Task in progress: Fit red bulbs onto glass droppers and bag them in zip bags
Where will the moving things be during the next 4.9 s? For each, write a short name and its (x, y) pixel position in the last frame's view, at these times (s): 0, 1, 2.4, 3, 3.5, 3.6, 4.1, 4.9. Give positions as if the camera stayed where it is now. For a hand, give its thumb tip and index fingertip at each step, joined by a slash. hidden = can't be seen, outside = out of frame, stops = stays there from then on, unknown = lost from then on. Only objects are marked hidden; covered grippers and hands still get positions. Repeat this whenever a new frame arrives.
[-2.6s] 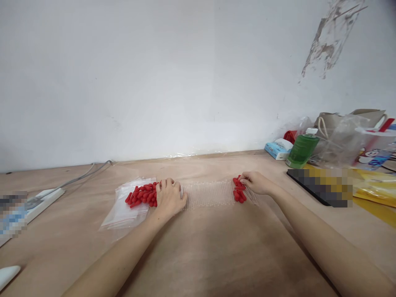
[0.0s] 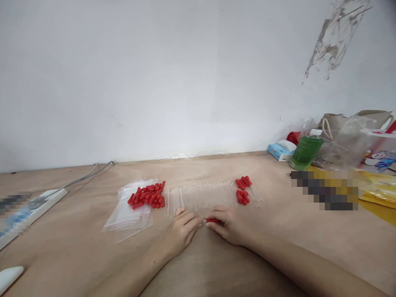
red rubber bulb: (212, 220) (244, 175) hidden hidden hidden hidden hidden hidden
clear glass dropper tube: (199, 221) (254, 189) hidden hidden hidden hidden hidden hidden
red rubber bulb: hidden hidden (243, 174) (220, 220) stops
clear glass dropper tube: hidden hidden hidden hidden hidden hidden (189, 202) (197, 230)
left hand: (200, 224)/(206, 221) (192, 217)/(196, 205) (192, 218)/(192, 220) (198, 188)/(194, 181) (199, 200)/(195, 183) (199, 200)/(195, 184) (196, 197)/(191, 199) (198, 232)/(191, 231)
right hand: (209, 224)/(203, 224) (243, 175)/(243, 173) (244, 171)/(243, 174) (223, 225)/(218, 215) (223, 223)/(218, 214) (224, 224)/(218, 214) (223, 223)/(217, 214) (224, 223)/(215, 220)

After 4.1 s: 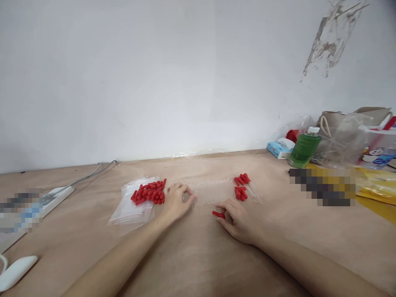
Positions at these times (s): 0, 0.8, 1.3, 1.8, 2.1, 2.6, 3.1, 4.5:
red rubber bulb: (218, 214) (218, 215) (213, 204) (213, 210) (214, 212) (214, 217) (218, 197) hidden
clear glass dropper tube: (189, 198) (196, 223) (197, 207) (199, 211) (200, 213) (200, 217) (208, 208) hidden
left hand: (196, 194)/(191, 195) (197, 226)/(191, 225) (195, 209)/(196, 208) (197, 214)/(202, 211) (197, 215)/(203, 213) (199, 219)/(205, 217) (202, 218)/(204, 206) (201, 219)/(204, 219)
right hand: (221, 218)/(216, 209) (221, 217)/(213, 214) (215, 208)/(212, 206) (213, 214)/(210, 209) (212, 214)/(207, 213) (212, 220)/(209, 221) (215, 198)/(214, 190) (235, 181)/(234, 180)

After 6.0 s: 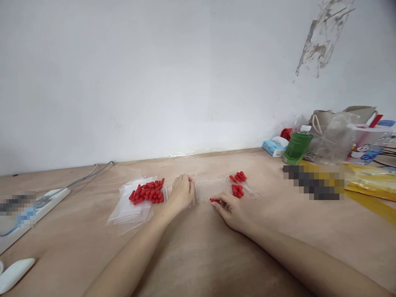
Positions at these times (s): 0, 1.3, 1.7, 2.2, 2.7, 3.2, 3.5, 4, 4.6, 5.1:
red rubber bulb: (215, 200) (210, 214) (211, 217) (209, 217) (223, 186) (237, 171) (242, 175) (242, 175) hidden hidden
clear glass dropper tube: (191, 190) (198, 215) (198, 217) (196, 217) (210, 198) (248, 181) hidden hidden hidden hidden
left hand: (191, 184)/(190, 186) (194, 218)/(201, 215) (194, 220)/(202, 218) (196, 220)/(202, 219) (194, 218)/(195, 200) (196, 220)/(200, 212) (196, 221)/(201, 214) (196, 220)/(201, 219) (196, 199)/(195, 198) (196, 211)/(198, 176)
right hand: (214, 203)/(211, 202) (209, 216)/(205, 217) (208, 220)/(205, 219) (206, 220)/(203, 220) (219, 188)/(219, 180) (236, 173)/(239, 170) (242, 183)/(253, 187) (242, 188)/(254, 195) (241, 188)/(244, 189) (244, 182)/(245, 184)

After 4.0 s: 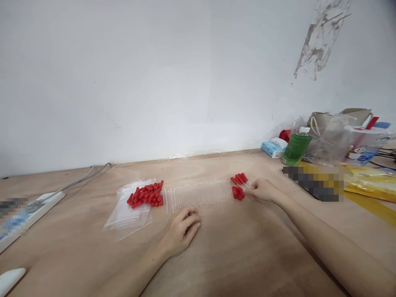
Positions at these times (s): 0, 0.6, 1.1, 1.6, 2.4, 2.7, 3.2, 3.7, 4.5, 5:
red rubber bulb: hidden hidden hidden hidden hidden hidden (240, 177) (206, 205) (210, 215) (210, 219)
clear glass dropper tube: hidden hidden hidden hidden hidden hidden (186, 199) (188, 208) (195, 217) (196, 220)
left hand: (198, 224)/(202, 222) (197, 202)/(196, 201) (197, 214)/(198, 178) (200, 207)/(198, 177) (199, 207)/(198, 175) (199, 207)/(198, 178) (191, 200)/(190, 185) (187, 211)/(193, 204) (191, 219)/(198, 216) (194, 222)/(198, 222)
right hand: (244, 190)/(255, 197) (242, 190)/(245, 191) (245, 184)/(246, 186) (245, 183)/(244, 184) unknown

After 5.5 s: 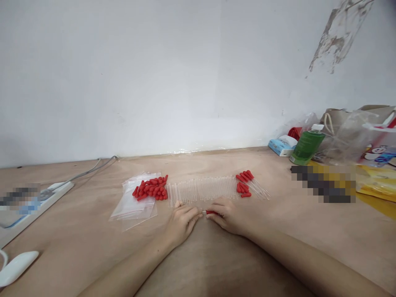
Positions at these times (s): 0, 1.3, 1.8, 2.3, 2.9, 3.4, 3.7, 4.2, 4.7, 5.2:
red rubber bulb: hidden hidden (242, 186) (239, 178) (223, 204) (222, 199) (217, 206) (216, 211) (218, 214) (226, 189)
clear glass dropper tube: hidden hidden hidden hidden (197, 188) (195, 197) (199, 207) (202, 212) (204, 214) (207, 198)
left hand: (200, 214)/(203, 215) (200, 217)/(204, 209) (200, 217)/(204, 213) (193, 186)/(192, 185) (196, 186)/(192, 182) (191, 198)/(194, 195) (194, 210)/(199, 208) (194, 213)/(204, 210) (198, 218)/(206, 214) (196, 213)/(195, 194)
right hand: (209, 215)/(204, 214) (243, 181)/(247, 184) (243, 184)/(241, 185) (237, 180)/(237, 175) (221, 206)/(219, 206) (220, 202)/(218, 199) (217, 208)/(212, 207) (216, 214)/(212, 214) (215, 218)/(212, 216) (223, 189)/(222, 184)

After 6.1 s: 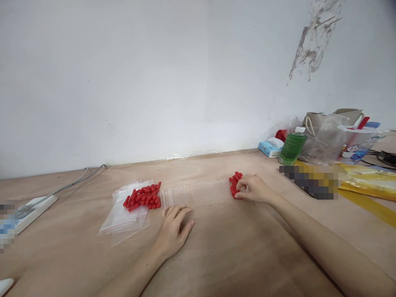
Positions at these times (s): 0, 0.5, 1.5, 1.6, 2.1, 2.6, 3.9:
red rubber bulb: (238, 196) (241, 195) hidden hidden hidden (248, 188) (211, 215)
clear glass dropper tube: hidden hidden hidden hidden hidden (221, 185) (197, 219)
left hand: (190, 221)/(193, 212) (226, 198)/(221, 182) (228, 201)/(223, 180) (229, 195)/(223, 180) (230, 184)/(222, 178) (225, 178)/(220, 181) (190, 220)/(197, 219)
right hand: (236, 193)/(240, 191) (240, 196)/(244, 195) (239, 197)/(244, 196) (240, 197)/(244, 195) (242, 196)/(245, 195) (243, 193)/(247, 193) (208, 220)/(207, 218)

